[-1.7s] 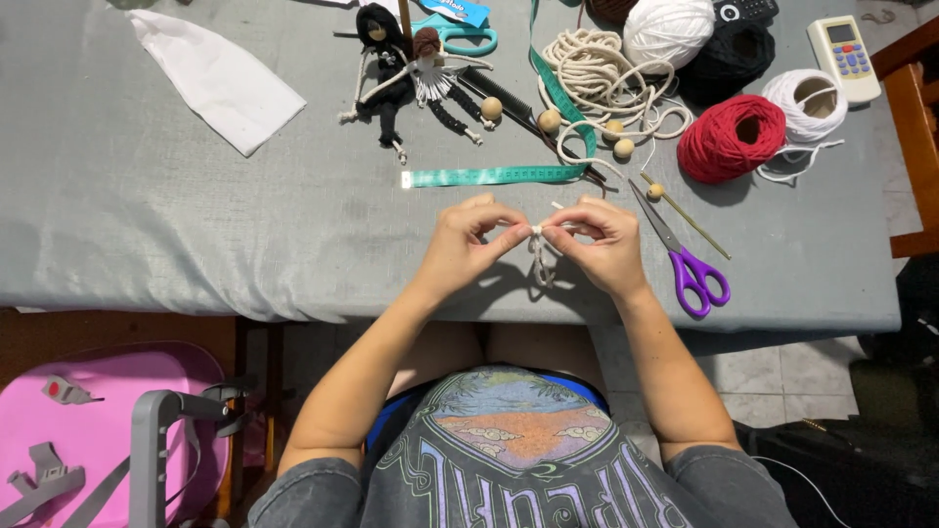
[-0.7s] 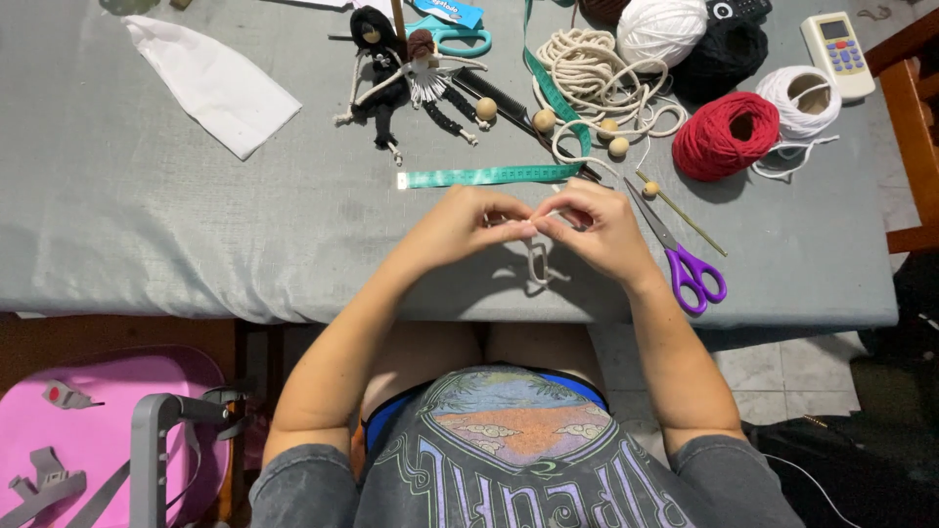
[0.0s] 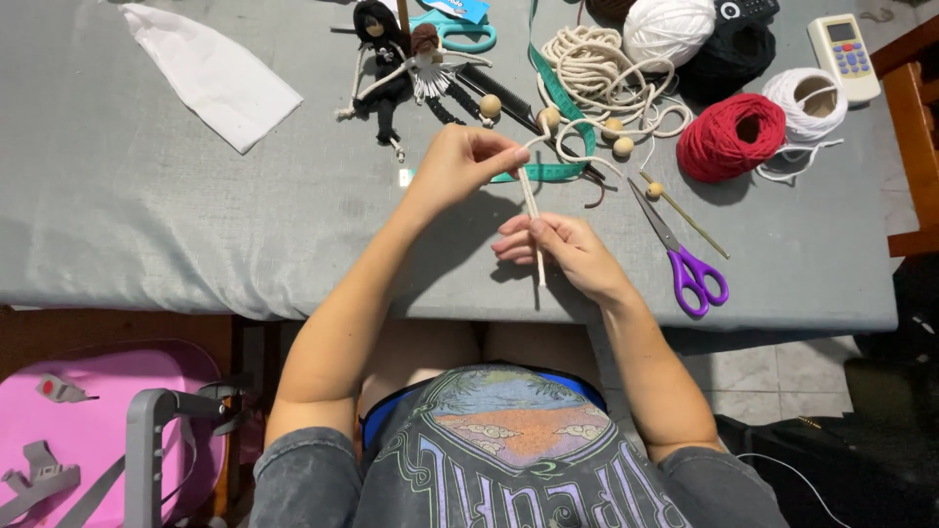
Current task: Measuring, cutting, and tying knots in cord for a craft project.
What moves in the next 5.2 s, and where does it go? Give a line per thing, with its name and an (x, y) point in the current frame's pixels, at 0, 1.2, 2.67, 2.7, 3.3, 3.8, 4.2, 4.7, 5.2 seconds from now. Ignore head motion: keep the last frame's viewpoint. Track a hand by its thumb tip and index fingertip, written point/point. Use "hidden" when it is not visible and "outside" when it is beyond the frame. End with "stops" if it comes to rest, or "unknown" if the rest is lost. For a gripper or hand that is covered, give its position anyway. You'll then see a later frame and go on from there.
knotted cream cord piece: (525, 179) (527, 182) (535, 180) (532, 177) (522, 158) (521, 156) (512, 159) (526, 190) (540, 194)
left hand: (526, 157)/(530, 160) (537, 167)/(536, 162) (538, 165)/(535, 169) (536, 164)/(533, 168) (526, 125)/(516, 141) (526, 119)/(512, 135) (510, 135)/(502, 151) (519, 197)/(527, 189) (533, 191)/(538, 192)
right hand: (532, 219)/(502, 228) (534, 207)/(519, 209) (536, 201)/(518, 199) (537, 202)/(518, 202) (548, 236)/(527, 235) (548, 249)/(531, 233) (563, 233)/(555, 217) (546, 195)/(547, 170) (548, 192)/(547, 182)

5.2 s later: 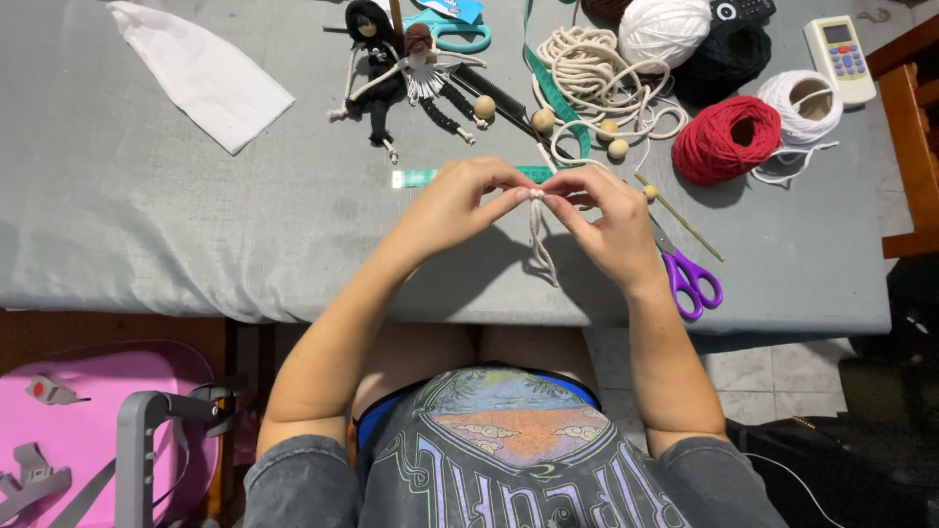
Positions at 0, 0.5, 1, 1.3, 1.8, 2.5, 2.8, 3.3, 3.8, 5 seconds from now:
knotted cream cord piece: (536, 197) (538, 208) (544, 202) (533, 205) (524, 196) (508, 209) (509, 230) (517, 221) (536, 205) (535, 205)
left hand: (528, 193)/(533, 194) (532, 205)/(525, 206) (535, 191)/(539, 202) (536, 200)/(543, 196) (527, 185)/(527, 181) (504, 191)/(507, 195) (509, 214)/(511, 219) (518, 201)/(520, 201) (493, 202)/(491, 188) (532, 212)/(540, 203)
right hand: (544, 195)/(543, 185) (548, 200)/(548, 196) (553, 195)/(553, 189) (557, 189)/(573, 185) (526, 249)/(531, 232) (533, 261)/(532, 264) (542, 264)/(536, 265) (545, 249)/(538, 240) (548, 192)/(544, 186) (519, 211)/(513, 189)

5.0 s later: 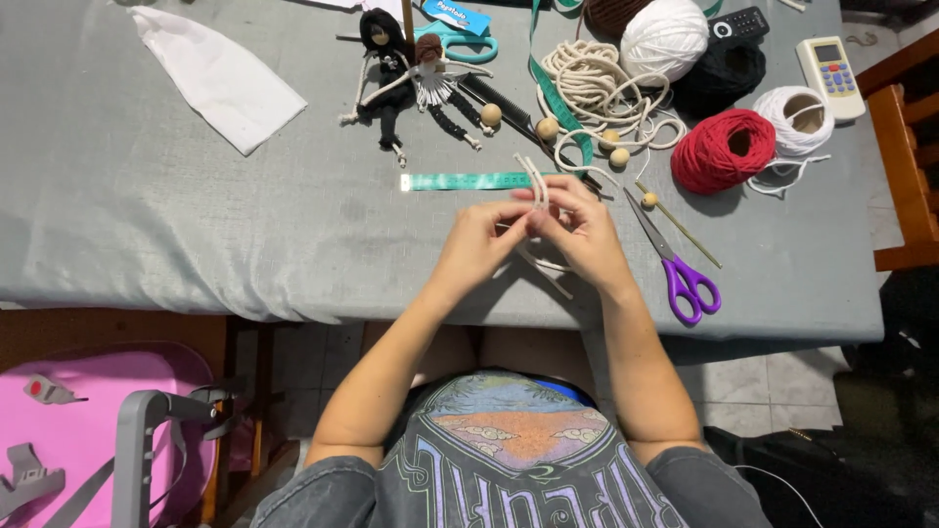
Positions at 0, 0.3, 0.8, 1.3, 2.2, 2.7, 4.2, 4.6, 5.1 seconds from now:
knotted cream cord piece: (538, 210) (534, 225) (526, 226) (516, 212) (502, 203) (509, 205) (425, 111) (431, 110) (491, 171)
left hand: (535, 216)/(543, 208) (536, 231)/(542, 229) (543, 236)/(547, 231) (543, 212)/(546, 203) (526, 200)/(528, 197) (528, 208)/(532, 203) (453, 107)/(467, 109) (457, 110)/(470, 117) (500, 155)/(522, 162)
right hand: (523, 215)/(517, 194) (531, 203)/(539, 188) (536, 185)/(544, 172) (540, 206)/(552, 168) (596, 166)/(601, 167) (543, 193)/(548, 194) (476, 335)/(415, 298) (497, 361)/(443, 323) (486, 270)/(522, 186)

